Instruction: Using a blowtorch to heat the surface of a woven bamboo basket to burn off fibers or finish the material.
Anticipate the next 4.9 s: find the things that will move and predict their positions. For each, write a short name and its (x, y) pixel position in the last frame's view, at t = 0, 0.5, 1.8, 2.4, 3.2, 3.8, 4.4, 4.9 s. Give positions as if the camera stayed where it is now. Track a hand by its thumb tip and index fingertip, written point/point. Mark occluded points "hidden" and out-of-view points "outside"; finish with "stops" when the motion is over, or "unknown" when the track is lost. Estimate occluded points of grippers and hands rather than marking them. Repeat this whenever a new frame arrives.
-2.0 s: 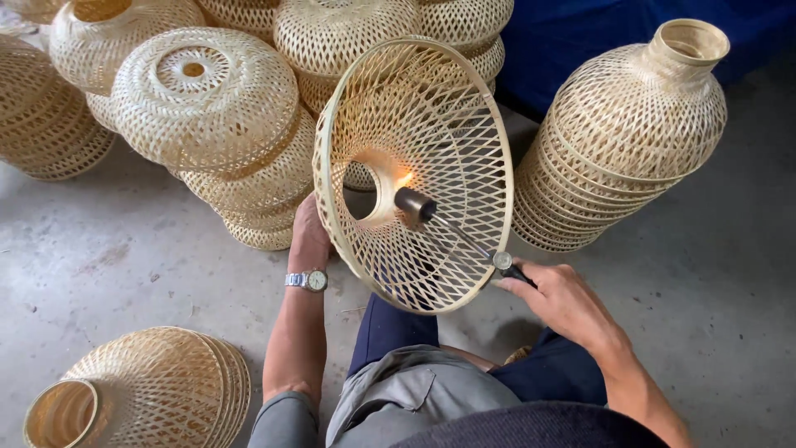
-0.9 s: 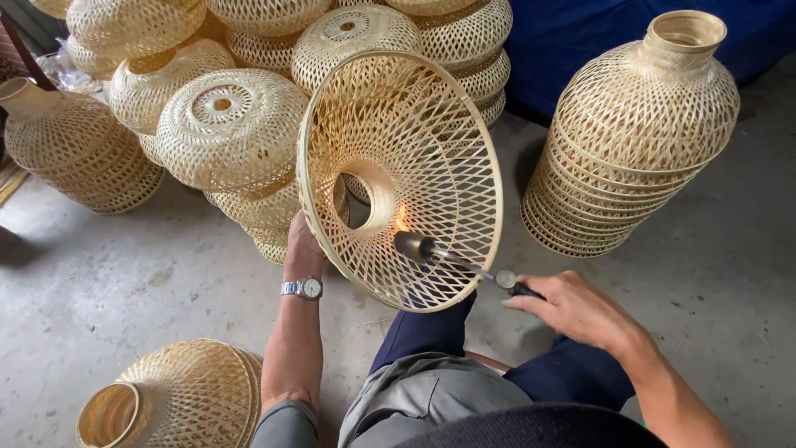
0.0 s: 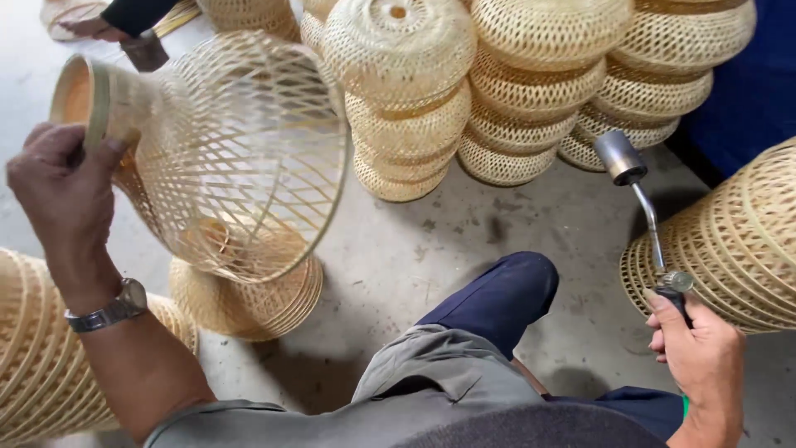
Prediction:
woven bamboo funnel-shaped basket: (211, 152) (225, 255) hidden hidden hidden hidden hidden hidden
metal gas blowtorch: (649, 218) (638, 227) (666, 263) outside outside outside outside (730, 305)
woven bamboo funnel-shaped basket: outside outside outside outside outside outside outside (675, 144)
left hand: (120, 151)/(111, 142) (202, 231)/(199, 233) unknown
right hand: (655, 299)/(651, 303) (646, 308)/(645, 305) (667, 336)/(666, 352) outside outside outside outside (711, 380)/(730, 368)

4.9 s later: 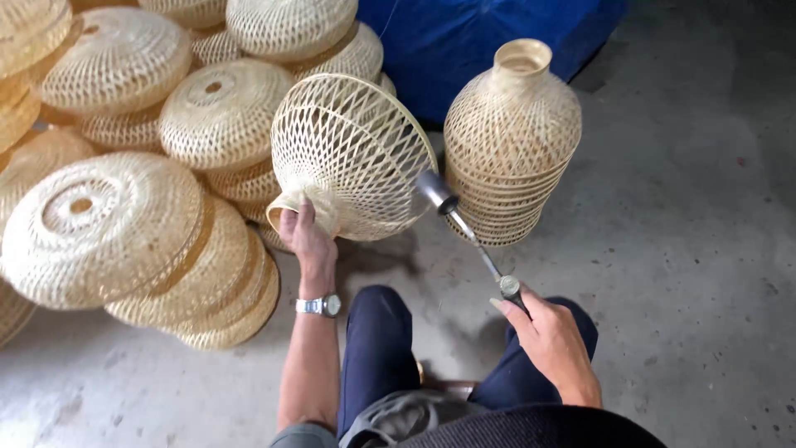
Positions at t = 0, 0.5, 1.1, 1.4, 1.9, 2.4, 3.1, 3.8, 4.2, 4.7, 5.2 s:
metal gas blowtorch: (473, 239) (451, 268) (456, 278) (455, 279) (453, 283) (442, 292) (457, 273) (450, 293) (454, 275) (422, 322) (434, 283)
woven bamboo funnel-shaped basket: (348, 159) (319, 200) (308, 219) (300, 223) (297, 218) (305, 211) (298, 213) (274, 207) (273, 206) (279, 212) (293, 211)
left hand: (301, 198)/(299, 189) (272, 259)/(282, 245) (271, 273)/(277, 258) (270, 277)/(271, 261) (250, 285)/(256, 265) (247, 277)/(255, 263) (256, 283)/(249, 263) (221, 281)/(217, 258) (218, 278)/(216, 254) (233, 268)/(231, 246) (264, 268)/(252, 246)
right hand: (500, 304)/(506, 281) (486, 336)/(491, 314) (490, 338)/(496, 315) (486, 335)/(494, 327) (490, 345)/(491, 320) (486, 353)/(486, 326) (491, 338)/(494, 309) (498, 353)/(494, 327) (492, 340)/(491, 312) (474, 377)/(474, 347) (472, 345)/(475, 320)

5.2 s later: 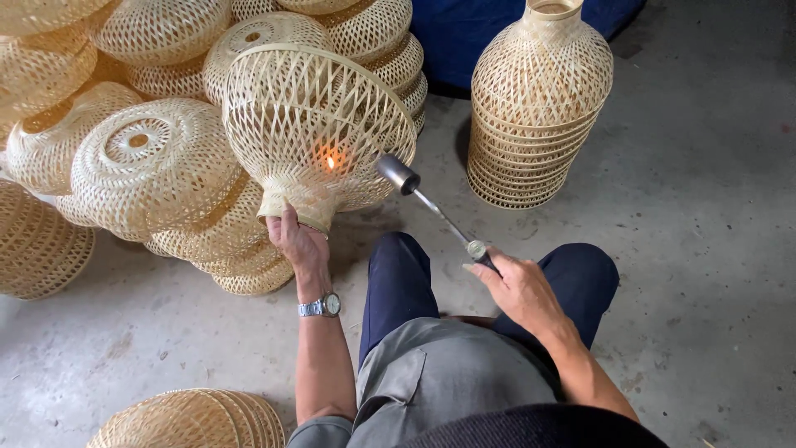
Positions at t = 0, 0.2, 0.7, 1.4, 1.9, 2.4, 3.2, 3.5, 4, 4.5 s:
metal gas blowtorch: (440, 215) (464, 195) (435, 227) (459, 205) (405, 245) (463, 209) (413, 227) (441, 216) (451, 208) (435, 211)
woven bamboo funnel-shaped basket: (316, 134) (306, 131) (314, 128) (300, 133) (303, 131) (293, 135) (306, 128) (297, 128) (281, 134) (283, 130)
left hand: (285, 202)/(275, 183) (280, 204)/(268, 187) (276, 199)/(264, 183) (250, 212)/(257, 193) (266, 207)/(267, 189) (243, 214)/(249, 193) (275, 203)/(272, 185) (251, 213)/(252, 192) (231, 216)/(234, 191) (261, 208)/(249, 191)
right hand: (473, 270)/(477, 250) (493, 251)/(495, 232) (476, 281)/(476, 265) (496, 265)/(498, 244) (452, 289)/(455, 266) (505, 269)/(504, 250) (457, 281)/(458, 259) (478, 273)/(486, 248) (491, 270)/(488, 250) (479, 269)/(481, 248)

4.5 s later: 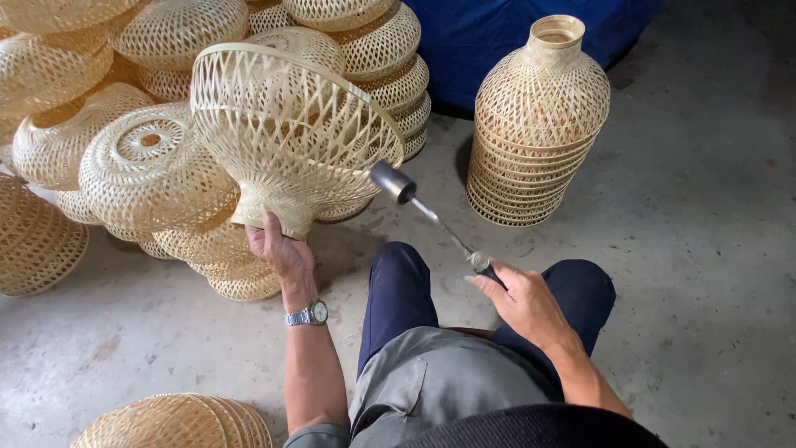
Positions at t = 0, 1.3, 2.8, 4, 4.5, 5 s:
metal gas blowtorch: (438, 223) (469, 207) (461, 210) (430, 217) (419, 221) (459, 206)
woven bamboo funnel-shaped basket: (294, 137) (302, 144) (289, 144) (299, 130) (309, 120) (293, 123)
left hand: (267, 211)/(256, 194) (251, 215)/(248, 196) (263, 217)/(249, 199) (310, 215)/(291, 199) (328, 218)/(314, 209) (314, 221)/(302, 218)
right hand: (479, 281)/(481, 261) (503, 271)/(506, 260) (494, 270)/(494, 252) (480, 279)/(484, 254) (470, 281)/(471, 254) (506, 273)/(505, 254)

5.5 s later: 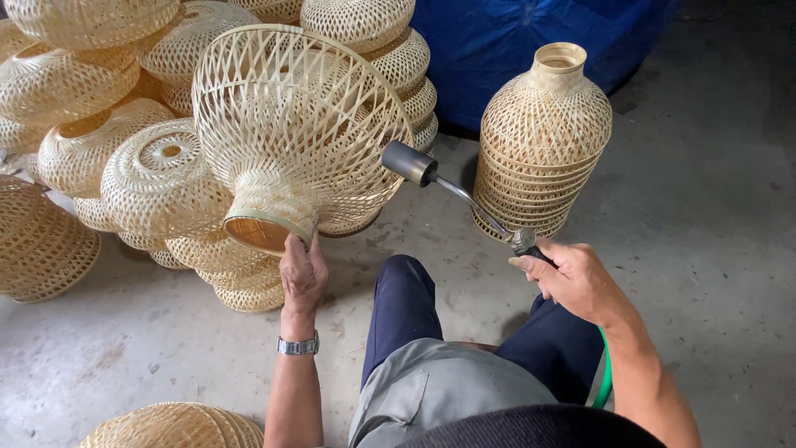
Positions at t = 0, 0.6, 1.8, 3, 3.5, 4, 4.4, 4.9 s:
metal gas blowtorch: (470, 199) (424, 236) (439, 231) (421, 242) (422, 243) (417, 237) (423, 228) (429, 214)
woven bamboo funnel-shaped basket: (298, 134) (327, 142) (322, 159) (315, 131) (309, 138) (321, 139) (317, 129) (314, 123)
left hand: (314, 237)/(302, 228) (325, 228)/(313, 222) (307, 208)/(295, 196) (298, 207)/(287, 185) (323, 231)/(310, 201) (336, 232)/(327, 214) (342, 235)/(342, 227) (338, 246)/(340, 237)
right hand: (522, 265)/(515, 256) (484, 292)/(477, 271) (490, 287)/(489, 260) (476, 292)/(470, 269) (481, 295)/(475, 278) (482, 283)/(472, 262) (491, 280)/(485, 262) (505, 264)/(499, 251)

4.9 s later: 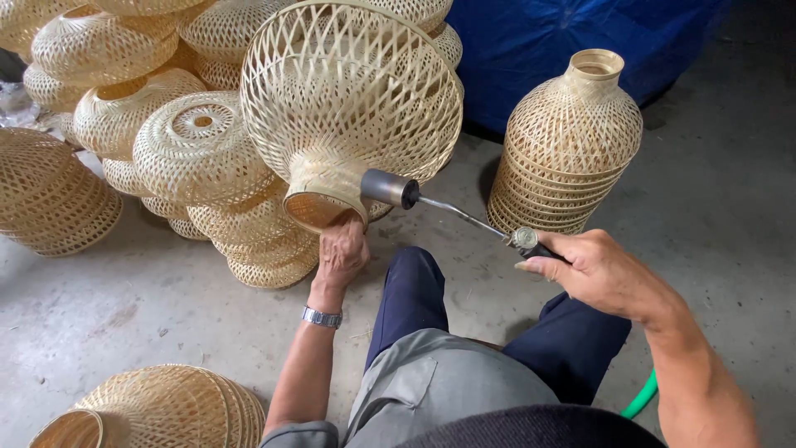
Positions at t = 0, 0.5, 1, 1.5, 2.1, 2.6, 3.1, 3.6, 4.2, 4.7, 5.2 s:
metal gas blowtorch: (456, 210) (472, 204) (478, 193) (498, 171) (499, 183) (497, 193) (467, 203) (465, 224) (458, 228) (465, 222) (503, 200)
woven bamboo funnel-shaped basket: (348, 109) (352, 109) (343, 113) (342, 126) (335, 128) (328, 130) (328, 130) (329, 133) (337, 128) (382, 139) (374, 130)
left hand: (357, 234)/(360, 225) (352, 231)/(355, 225) (338, 233)/(345, 227) (334, 242)/(341, 228) (333, 231)/(331, 218) (327, 225)/(323, 215) (332, 224)/(327, 215) (329, 222)/(324, 209) (328, 202)/(327, 198) (339, 242)/(355, 213) (335, 233)/(344, 213)
right hand: (529, 268)/(522, 254) (540, 254)/(531, 242) (543, 248)/(541, 235) (556, 235)/(556, 223) (549, 244)/(550, 238) (539, 250)/(539, 236) (514, 263)/(516, 248) (510, 285)/(508, 264) (506, 295)/(507, 267) (524, 286)/(518, 276) (583, 251)/(583, 255)

